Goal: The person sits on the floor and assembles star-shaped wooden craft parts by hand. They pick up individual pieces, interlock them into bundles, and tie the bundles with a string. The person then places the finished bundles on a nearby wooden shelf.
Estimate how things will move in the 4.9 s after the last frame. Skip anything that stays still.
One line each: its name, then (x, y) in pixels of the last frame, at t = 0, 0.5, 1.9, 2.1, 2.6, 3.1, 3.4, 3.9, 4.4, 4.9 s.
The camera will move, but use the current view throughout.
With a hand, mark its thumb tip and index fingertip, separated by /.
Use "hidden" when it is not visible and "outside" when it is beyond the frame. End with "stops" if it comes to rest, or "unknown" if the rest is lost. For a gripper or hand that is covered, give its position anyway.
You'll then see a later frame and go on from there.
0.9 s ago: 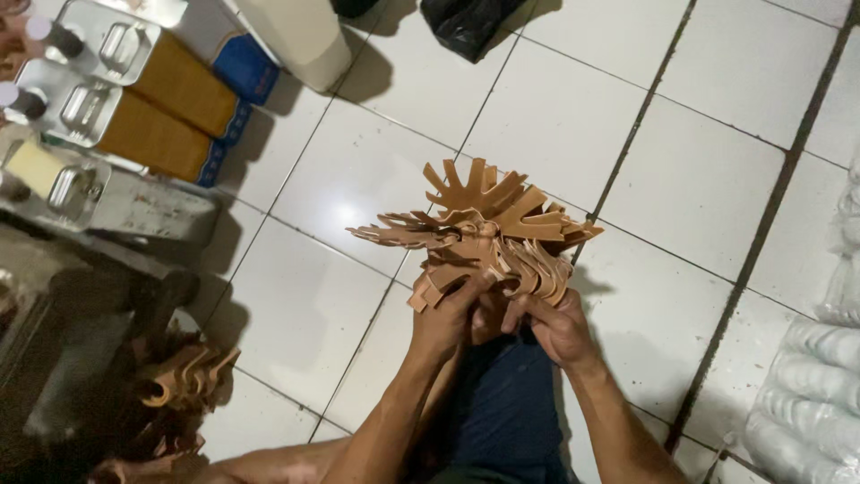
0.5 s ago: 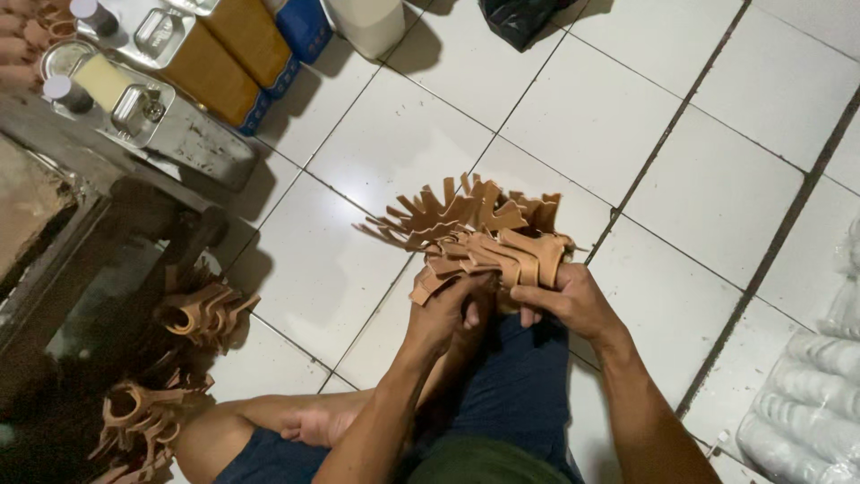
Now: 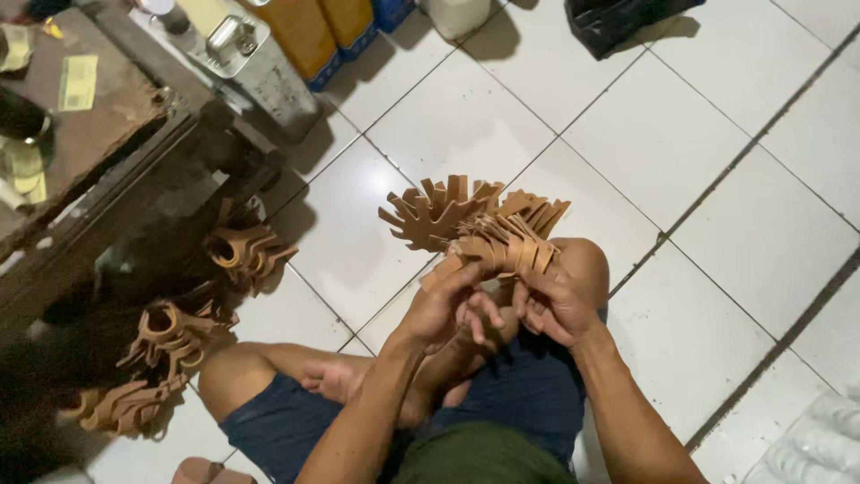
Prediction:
bundle of tan fringed cut-out pieces: (484, 235) (426, 253) (374, 209) (354, 216) (317, 197) (305, 196) stops
left hand: (474, 264)/(503, 266) (458, 286)/(477, 287) (380, 329)/(379, 308) (392, 310)/(393, 292) (329, 238)/(334, 225) (305, 267)/(314, 257) (142, 314)/(139, 307) (20, 306)/(19, 300) (35, 307)/(37, 294) (79, 380)/(87, 377)
right hand: (526, 268)/(511, 275) (455, 284)/(446, 280) (392, 247)/(399, 240) (380, 241)/(383, 238) (335, 234)/(328, 215) (330, 246)/(322, 209) (250, 275)/(241, 259) (204, 316)/(192, 300) (207, 311)/(199, 297) (226, 329)/(218, 317)

